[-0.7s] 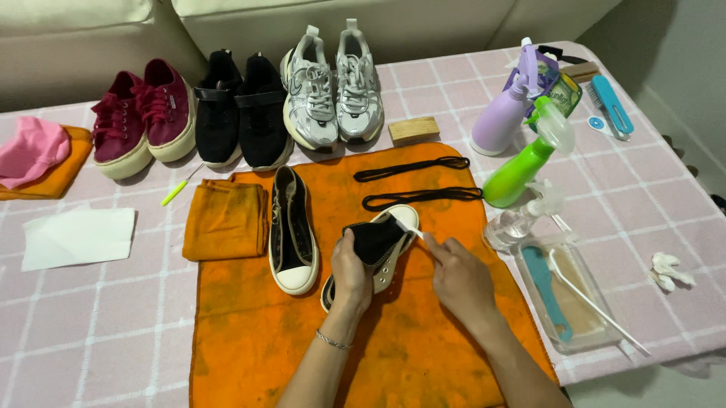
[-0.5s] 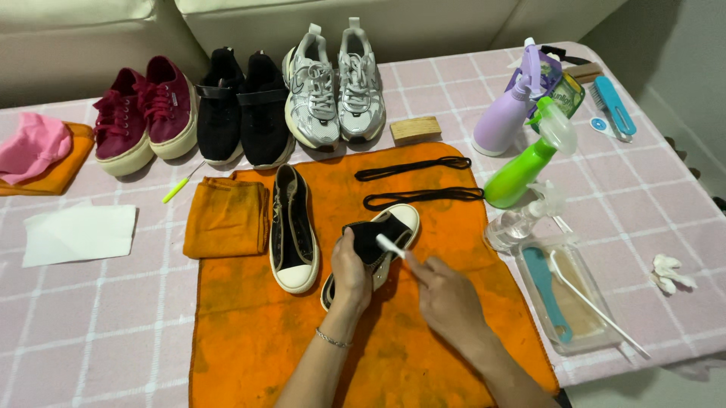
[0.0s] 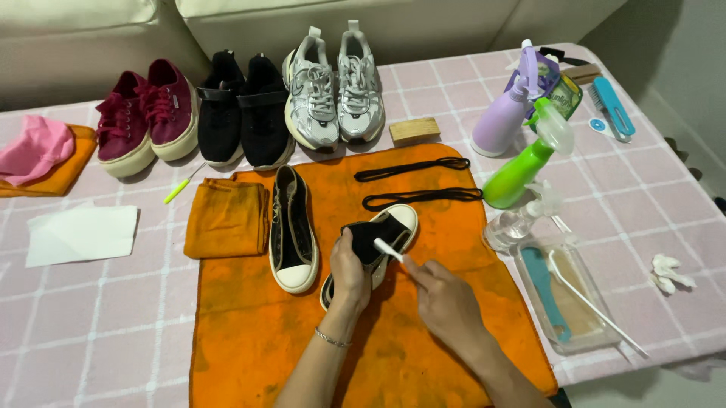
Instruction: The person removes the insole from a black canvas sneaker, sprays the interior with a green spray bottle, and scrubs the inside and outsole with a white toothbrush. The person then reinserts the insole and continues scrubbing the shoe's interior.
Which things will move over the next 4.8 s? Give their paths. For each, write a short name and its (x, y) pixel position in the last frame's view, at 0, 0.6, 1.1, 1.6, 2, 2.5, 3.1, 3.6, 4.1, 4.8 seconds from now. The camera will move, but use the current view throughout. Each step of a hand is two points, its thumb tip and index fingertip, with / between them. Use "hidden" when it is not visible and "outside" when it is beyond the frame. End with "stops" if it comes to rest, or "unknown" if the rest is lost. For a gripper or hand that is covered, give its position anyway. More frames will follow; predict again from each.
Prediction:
white toothbrush: (398, 256) (391, 255) (398, 238) (407, 232) (408, 229) (408, 228) (382, 273) (409, 245) (404, 254) (404, 252)
left hand: (344, 230)/(365, 235) (347, 227)/(361, 235) (347, 227)/(363, 233) (346, 228)/(362, 235) (359, 225)/(370, 237) (362, 235)/(366, 240) (340, 229)/(352, 247) (345, 230)/(366, 235) (344, 225)/(364, 227) (341, 231)/(357, 237)
right hand: (420, 282)/(404, 257) (415, 278)/(397, 258) (420, 265)/(403, 244) (427, 263)/(413, 238) (432, 249)/(414, 235) (431, 254)/(412, 233) (405, 295)/(385, 273) (428, 271)/(413, 251) (430, 273)/(410, 255) (421, 281)/(409, 253)

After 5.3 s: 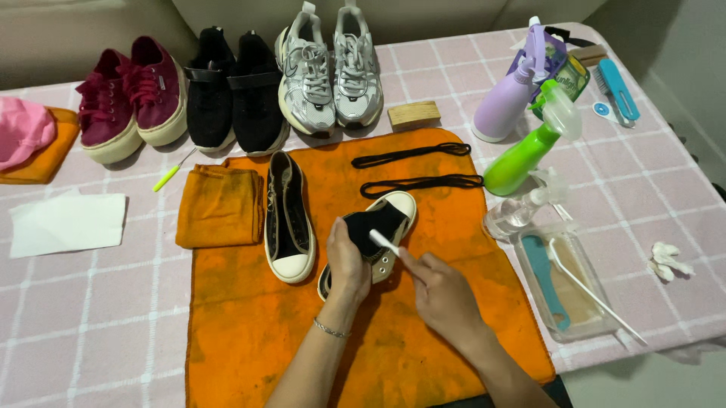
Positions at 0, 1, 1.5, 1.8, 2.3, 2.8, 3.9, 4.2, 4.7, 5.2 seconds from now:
white toothbrush: (394, 248) (405, 227) (397, 228) (382, 232) (387, 225) (406, 219) (392, 241) (398, 241) (407, 230) (409, 218)
left hand: (337, 220)/(356, 223) (345, 220)/(360, 216) (345, 216)/(364, 218) (336, 216)/(363, 216) (331, 218)/(361, 208) (336, 214)/(364, 209) (334, 218)/(362, 211) (335, 217)/(360, 210) (335, 217)/(363, 212) (336, 216)/(367, 212)
right hand: (415, 275)/(399, 249) (428, 242)/(411, 229) (418, 249)/(402, 232) (408, 257)/(388, 236) (410, 249)/(392, 230) (430, 244)/(411, 222) (415, 266)/(398, 246) (421, 268)/(405, 253) (428, 261)/(413, 238) (428, 247)/(412, 225)

